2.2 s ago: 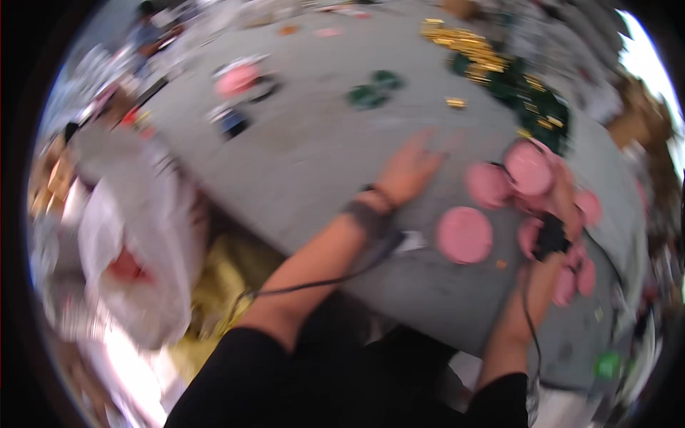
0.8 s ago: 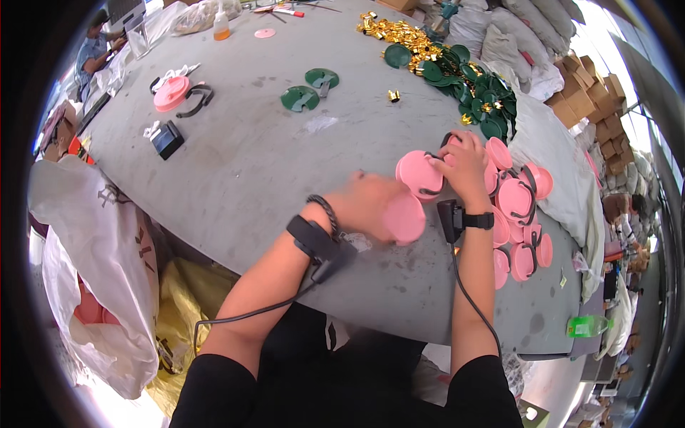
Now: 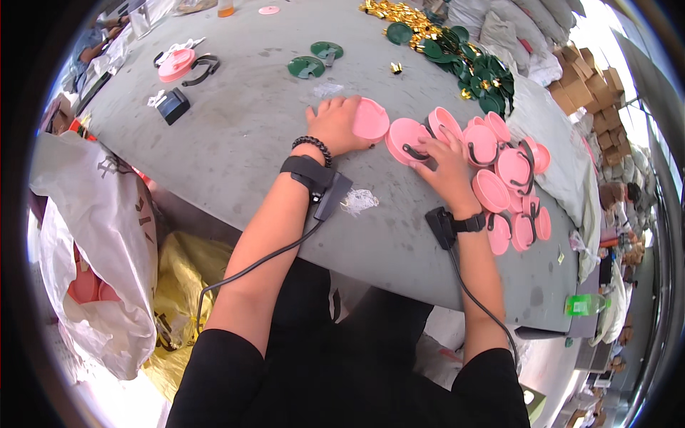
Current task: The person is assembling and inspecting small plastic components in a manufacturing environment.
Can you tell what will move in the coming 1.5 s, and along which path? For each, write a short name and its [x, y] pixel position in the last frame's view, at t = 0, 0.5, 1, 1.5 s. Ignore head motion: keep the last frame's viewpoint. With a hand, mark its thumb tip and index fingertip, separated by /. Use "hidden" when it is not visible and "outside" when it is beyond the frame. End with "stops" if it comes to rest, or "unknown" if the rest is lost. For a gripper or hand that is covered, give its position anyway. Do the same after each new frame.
pink lid with dark handle: [408, 141] [418, 143] [427, 147] [476, 162]
pink lid with dark handle: [444, 125] [458, 126] stops
right hand: [414, 166]/[419, 149] [427, 153]/[431, 136] [398, 167]/[397, 146] [467, 165]/[469, 151]

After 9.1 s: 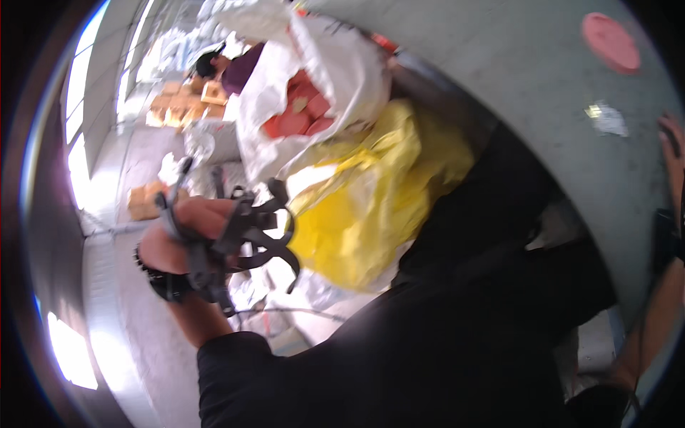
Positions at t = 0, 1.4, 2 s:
pink lid without handle: [611, 43] [599, 4] [608, 20]
bunch of dark gray plastic handles: [238, 235] [592, 2] outside
left hand: [213, 266]/[231, 254] [605, 32]/[605, 8] [613, 26]/[604, 15]

